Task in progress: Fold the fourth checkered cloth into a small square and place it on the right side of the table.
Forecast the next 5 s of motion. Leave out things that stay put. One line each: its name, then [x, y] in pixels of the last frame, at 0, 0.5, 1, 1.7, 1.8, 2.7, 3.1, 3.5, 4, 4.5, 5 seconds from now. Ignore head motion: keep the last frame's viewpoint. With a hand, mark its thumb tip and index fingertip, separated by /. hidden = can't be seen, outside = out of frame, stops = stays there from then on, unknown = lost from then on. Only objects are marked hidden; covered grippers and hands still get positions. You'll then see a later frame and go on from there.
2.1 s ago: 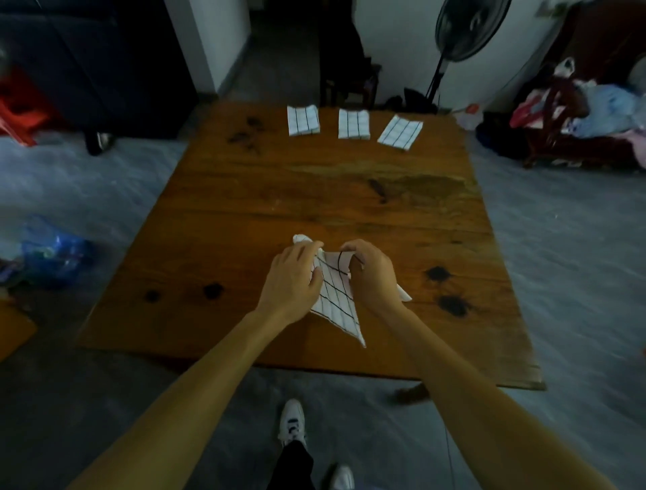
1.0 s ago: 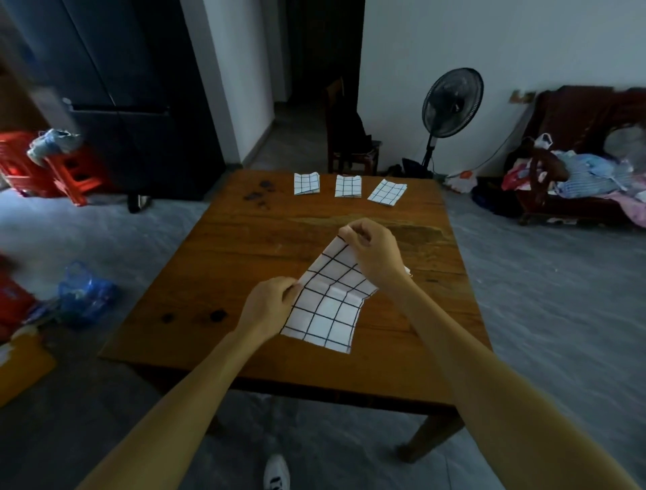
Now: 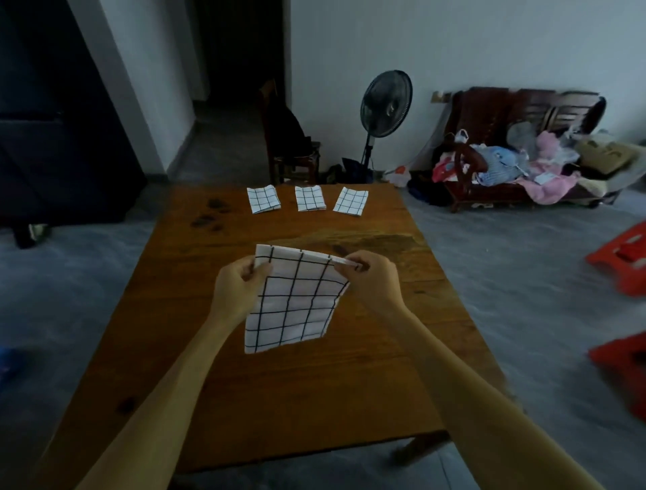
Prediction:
white checkered cloth: [294, 296] [305, 280] [303, 280] [321, 265] [323, 260] [331, 266] [328, 261] [315, 271] [324, 258] [312, 271] [289, 264]
left hand: [273, 264]/[272, 273] [265, 245]/[268, 242] [304, 240]/[306, 238] [296, 257]/[295, 250] [294, 268]/[294, 263] [312, 250]/[314, 246] [298, 263]/[294, 261] [300, 254]/[304, 255] [289, 276]/[288, 267] [300, 259]/[305, 261] [287, 242]/[297, 232]
right hand: [335, 264]/[341, 266] [334, 245]/[334, 247] [311, 242]/[308, 233] [321, 219]/[318, 222] [330, 214]/[326, 218] [339, 219]/[334, 221] [333, 213]/[329, 211] [321, 220]/[317, 217] [339, 212]/[334, 209] [321, 220]/[316, 217] [326, 221]/[318, 233]

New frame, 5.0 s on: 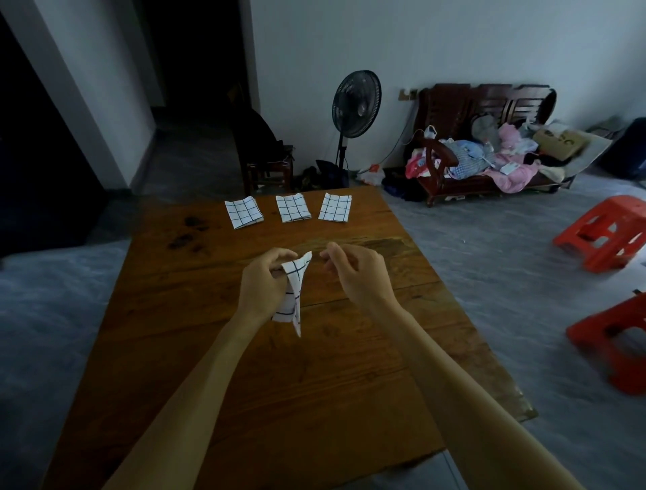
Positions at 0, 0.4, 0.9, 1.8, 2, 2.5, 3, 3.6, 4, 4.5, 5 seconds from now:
white checkered cloth: [292, 292] [311, 296] [329, 291] [329, 285] [328, 283] [329, 289] [331, 288] [322, 286] [304, 273] [316, 281] [309, 276]
left hand: [287, 268]/[296, 255] [306, 264]/[316, 261] [314, 264]/[315, 260] [306, 259]/[306, 250] [298, 257]/[301, 249] [296, 258]/[297, 250] [320, 254]/[312, 236] [303, 237]/[305, 239] [303, 239]/[304, 239] [308, 230]/[310, 230] [310, 237]/[311, 234]
right hand: [331, 243]/[322, 257] [319, 264]/[315, 266] [337, 257]/[333, 256] [352, 244]/[345, 242] [352, 245]/[347, 241] [357, 244]/[349, 244] [336, 256]/[329, 258] [349, 282]/[350, 296] [358, 280]/[350, 277] [341, 268]/[333, 275] [366, 291]/[361, 293]

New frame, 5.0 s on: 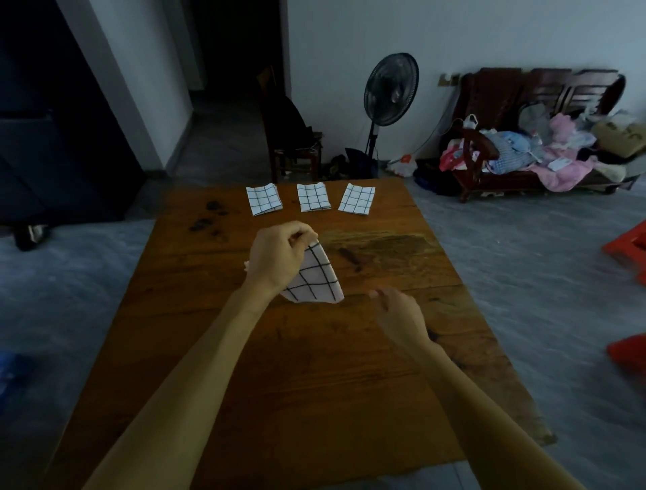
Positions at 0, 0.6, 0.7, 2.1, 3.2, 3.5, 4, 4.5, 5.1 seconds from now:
white checkered cloth: [308, 275] [321, 290] [323, 288] [313, 314] [282, 458] outside outside outside outside
left hand: [312, 233]/[313, 230] [300, 271]/[299, 271] [301, 267]/[300, 264] [318, 280]/[303, 243] [267, 416]/[267, 406] outside outside unknown
right hand: [371, 293]/[367, 294] [340, 273]/[337, 277] [341, 267]/[339, 271] [322, 294]/[323, 311] [279, 418]/[269, 385] outside outside outside outside

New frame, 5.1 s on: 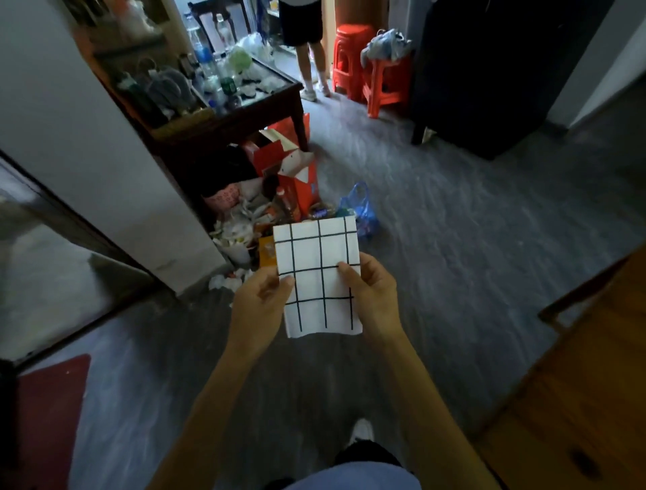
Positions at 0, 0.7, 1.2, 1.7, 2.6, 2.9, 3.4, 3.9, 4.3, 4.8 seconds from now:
white checkered cloth: [319, 276] [385, 143] [448, 104] [558, 62] outside outside outside outside outside outside
left hand: [289, 277]/[295, 273] [366, 126]/[368, 127] [434, 87]/[434, 85] [542, 47]/[550, 43] outside outside outside outside outside outside
right hand: [343, 266]/[343, 254] [400, 135]/[401, 128] [463, 98]/[470, 93] [577, 56]/[586, 49] outside outside outside outside outside outside

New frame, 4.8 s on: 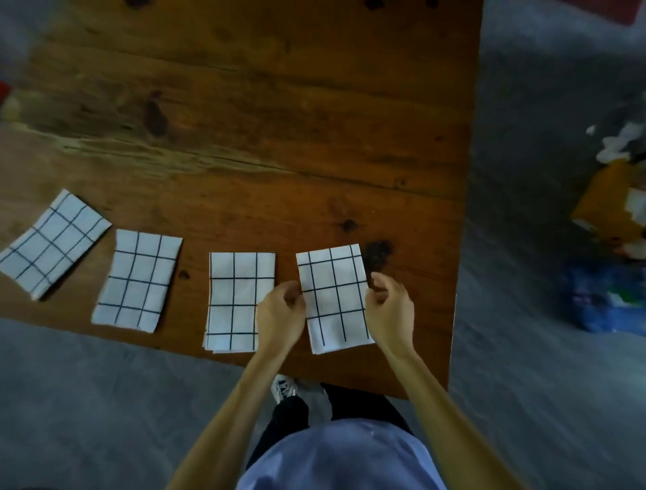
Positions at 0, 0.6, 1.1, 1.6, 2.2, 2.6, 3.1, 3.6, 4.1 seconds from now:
white checkered cloth: [239, 301] [239, 301] [239, 301] [246, 299] [244, 298] [240, 285] stops
left hand: [298, 292]/[295, 278] [312, 285]/[312, 271] [322, 306]/[330, 274] [266, 329]/[261, 288] [229, 349]/[242, 307] [219, 326]/[234, 293] [210, 316]/[230, 281] [160, 316]/[158, 274] [103, 337]/[112, 296]
right hand: [371, 288]/[375, 270] [367, 309]/[369, 287] [337, 296]/[353, 265] [280, 293]/[280, 267] [239, 349]/[249, 306] [232, 333]/[244, 293] [229, 328]/[244, 287] [166, 305]/[178, 266] [112, 328]/[128, 288]

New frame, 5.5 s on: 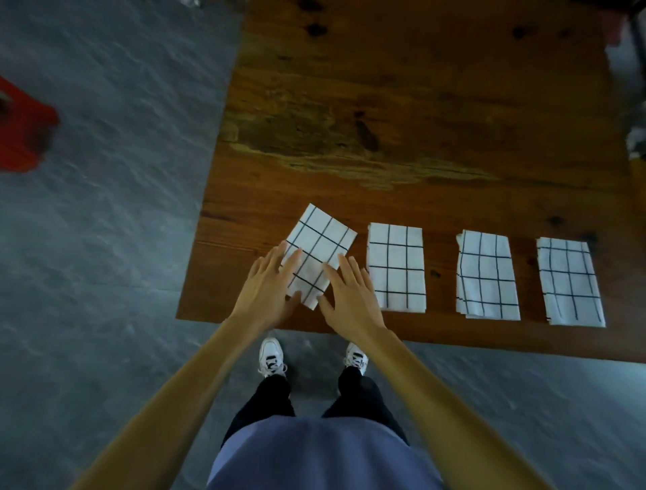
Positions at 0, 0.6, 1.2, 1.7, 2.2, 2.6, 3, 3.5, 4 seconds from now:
white checkered cloth: [315, 255] [307, 251] [290, 253] stops
left hand: [302, 287]/[298, 246] [278, 293]/[291, 250] [273, 305]/[278, 268] [284, 299]/[278, 269] [283, 292]/[280, 264] [286, 286]/[287, 257] [333, 275]/[335, 249] [418, 281]/[416, 254] [472, 266]/[480, 230]
right hand: [318, 290]/[326, 257] [292, 295]/[305, 253] [298, 297]/[291, 259] [301, 293]/[291, 260] [288, 285]/[300, 251] [289, 281]/[305, 248] [348, 281]/[366, 254] [439, 278]/[449, 254] [475, 267]/[486, 236]

